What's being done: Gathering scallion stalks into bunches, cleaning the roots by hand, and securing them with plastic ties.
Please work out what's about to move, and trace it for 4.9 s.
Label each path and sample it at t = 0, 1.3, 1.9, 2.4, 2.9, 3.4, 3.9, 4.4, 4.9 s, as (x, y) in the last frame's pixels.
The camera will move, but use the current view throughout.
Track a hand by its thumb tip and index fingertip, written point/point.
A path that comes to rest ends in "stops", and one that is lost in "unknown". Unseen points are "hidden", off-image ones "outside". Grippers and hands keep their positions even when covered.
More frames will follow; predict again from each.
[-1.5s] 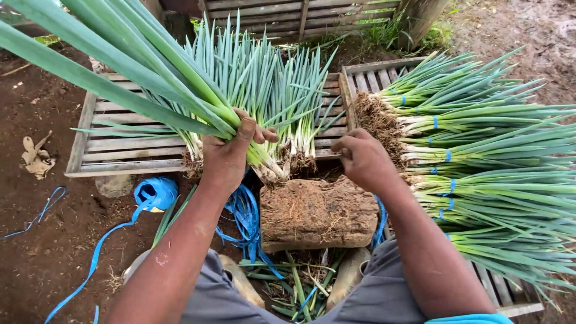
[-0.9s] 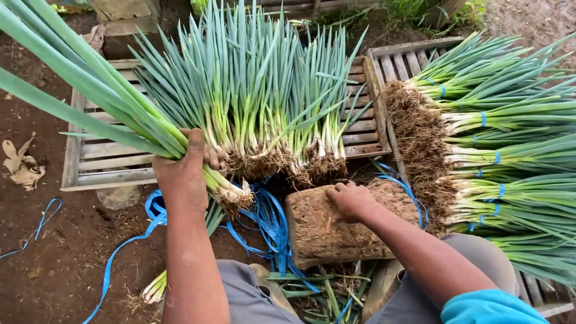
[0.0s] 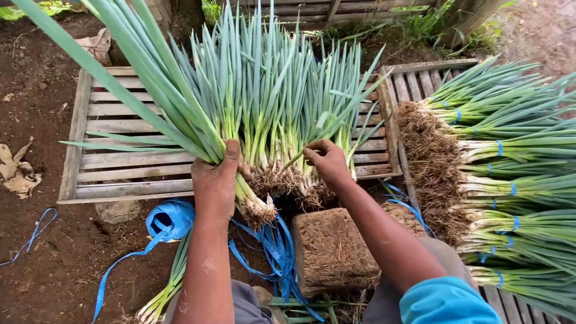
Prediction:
large bunch of scallions: (176, 112) (298, 132) (265, 137) (240, 132) (223, 132) (219, 132) (230, 133) (187, 133) (196, 134)
single scallion stalk: (326, 124) (307, 125) hidden hidden hidden hidden hidden hidden hidden
left hand: (233, 138)/(235, 154) (334, 183)/(327, 171) (310, 167)/(304, 167) (290, 158)/(284, 161) (282, 155)/(274, 159) (275, 150)/(269, 152) (281, 153)/(275, 154) (254, 149)/(254, 153) (263, 152)/(265, 154)
right hand: (303, 150)/(308, 147) (320, 188)/(323, 175) (309, 196)/(327, 184) (298, 219)/(301, 206) (291, 212)/(296, 206) (295, 218)/(301, 215) (296, 210)/(299, 213) (321, 216)/(318, 199) (314, 215)/(317, 219)

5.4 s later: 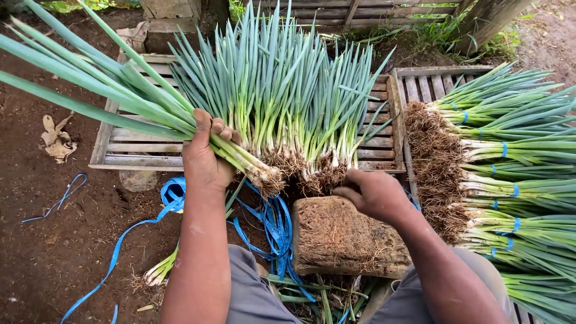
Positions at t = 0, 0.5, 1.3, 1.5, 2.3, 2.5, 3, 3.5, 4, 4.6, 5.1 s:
large bunch of scallions: (162, 110) (170, 103) (142, 97) (149, 96) (246, 110) (252, 114) (251, 109) (237, 114) (238, 115) (162, 116) (170, 110)
single scallion stalk: hidden hidden (211, 85) (222, 83) (294, 101) (287, 103) hidden hidden hidden hidden hidden
left hand: (199, 109)/(210, 126) (206, 121)/(203, 132) (184, 120)/(180, 127) (189, 117)/(185, 127) (306, 143)/(292, 143) (301, 138)/(292, 131) (293, 136)/(284, 127) (287, 133)/(280, 129) (283, 133)/(281, 138) (207, 115)/(205, 124) (214, 115)/(212, 121)
right hand: (336, 193)/(347, 190) (317, 168)/(320, 173) (240, 153)/(247, 147) (250, 139)/(255, 132) (308, 186)/(304, 169) (319, 183)/(313, 168) (308, 180)/(304, 170) (301, 189)/(301, 167) (304, 185)/(304, 172) (335, 195)/(337, 179) (330, 155)/(337, 162)

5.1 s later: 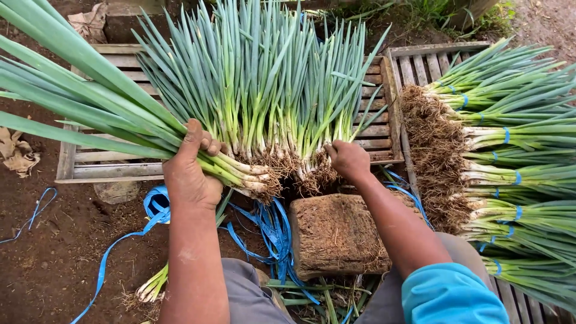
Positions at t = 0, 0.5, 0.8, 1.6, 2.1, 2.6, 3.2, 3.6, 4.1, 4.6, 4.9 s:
large bunch of scallions: (140, 121) (157, 110) (175, 97) (284, 143) (307, 149) (284, 130) (282, 126) (278, 126) (274, 121) (258, 117) (248, 119)
single scallion stalk: hidden (316, 101) (335, 64) (361, 63) (399, 10) (301, 130) hidden hidden hidden hidden hidden
left hand: (193, 123)/(192, 130) (213, 118)/(207, 123) (224, 109)/(233, 118) (288, 150)/(314, 168) (307, 157)/(328, 176) (290, 148)/(317, 164) (302, 144)/(311, 161) (317, 152)/(309, 154) (319, 149)/(309, 152) (303, 143)/(301, 159) (292, 135)/(297, 146)
right hand: (326, 149)/(333, 156) (308, 143)/(308, 139) (327, 112)/(338, 105) (362, 138)/(376, 94) (378, 83)/(397, 34) (337, 196)/(321, 174) (330, 194)/(317, 171) (317, 197)/(311, 181) (315, 188)/(309, 174) (299, 211)/(302, 164) (300, 210)/(296, 162)

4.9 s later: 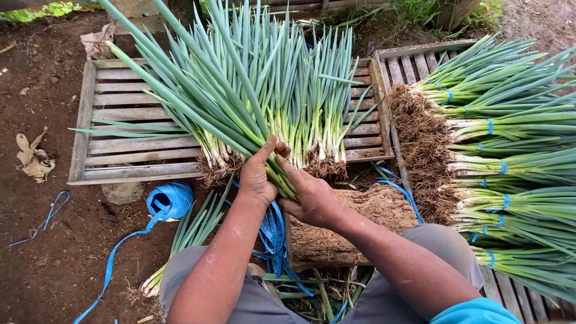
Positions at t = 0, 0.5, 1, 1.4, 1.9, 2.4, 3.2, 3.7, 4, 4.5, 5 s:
large bunch of scallions: (232, 119) (204, 114) (135, 117) (130, 114) (131, 142) (124, 132) (130, 130) (138, 120) (145, 115) stops
small handful of scallions: hidden (322, 110) (322, 110) (322, 110) (322, 110) (322, 110) (322, 110) (315, 115) (322, 113) (363, 60) (302, 92)
left hand: (273, 132)/(279, 143) (258, 134)/(255, 140) (189, 130)/(182, 132) (184, 126)/(181, 131) (169, 128)/(174, 134) (176, 128)/(178, 138) (184, 125)/(185, 136) (194, 124)/(194, 135) (201, 122)/(200, 131) (195, 124)/(194, 133) (190, 124)/(190, 134)
right hand: (283, 203)/(277, 156) (291, 176)/(284, 150) (329, 230)/(319, 195) (311, 155)/(309, 136) (291, 183)/(299, 170) (290, 179)/(297, 163) (343, 144)/(349, 144) (309, 153)/(325, 142) (326, 134)/(330, 136) (356, 91)/(359, 85) (323, 133)/(329, 133)

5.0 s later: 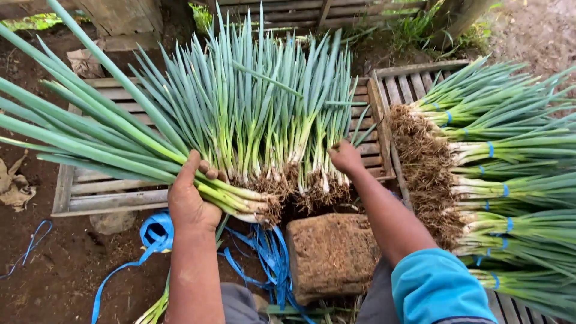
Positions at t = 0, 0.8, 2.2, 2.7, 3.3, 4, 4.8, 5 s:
large bunch of scallions: (144, 151) (153, 150) (253, 139) (252, 141) (252, 149) (276, 164) (253, 146) (238, 140)
thick scallion stalk: hidden (327, 136) (281, 122) (269, 130) (288, 134) (328, 99) (267, 135) hidden
left hand: (194, 154)/(194, 163) (204, 151)/(202, 160) (285, 170)/(297, 163) (305, 164)/(290, 160) (273, 163)/(288, 174) (279, 173)/(311, 186) (295, 167)/(300, 168) (296, 165)/(284, 157)
right hand: (325, 152)/(329, 151) (308, 159)/(315, 155) (316, 209)/(302, 184) (310, 212)/(303, 177) (324, 196)/(317, 174) (354, 172)/(340, 155) (320, 218)/(306, 196) (319, 207)/(306, 182)

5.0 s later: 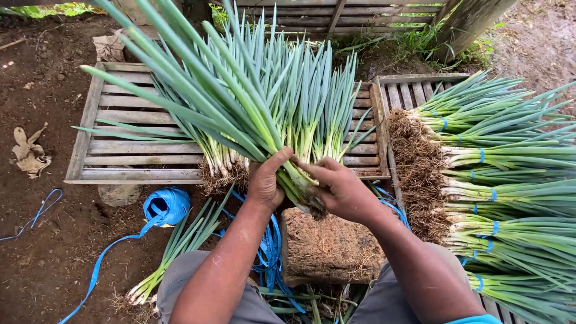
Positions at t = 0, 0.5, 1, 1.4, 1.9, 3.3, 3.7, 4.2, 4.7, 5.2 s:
large bunch of scallions: (241, 121) (215, 123) (203, 121) (195, 127) (194, 125) (141, 121) (121, 122) (103, 115) (108, 117) (103, 118)
left hand: (293, 150)/(282, 143) (272, 143)/(262, 136) (261, 145)/(254, 134) (255, 142)/(244, 134) (255, 144)/(245, 132) (199, 154)/(189, 140) (179, 151)/(170, 139) (170, 147)/(160, 139) (173, 149)/(163, 139) (168, 153)/(156, 141)
right hand: (309, 188)/(300, 165) (298, 200)/(288, 164) (303, 188)/(291, 160) (294, 228)/(283, 160) (289, 198)/(282, 165) (336, 196)/(351, 197) (315, 163)/(320, 165) (258, 162)/(265, 153) (287, 150)/(293, 140) (216, 179)/(217, 164)

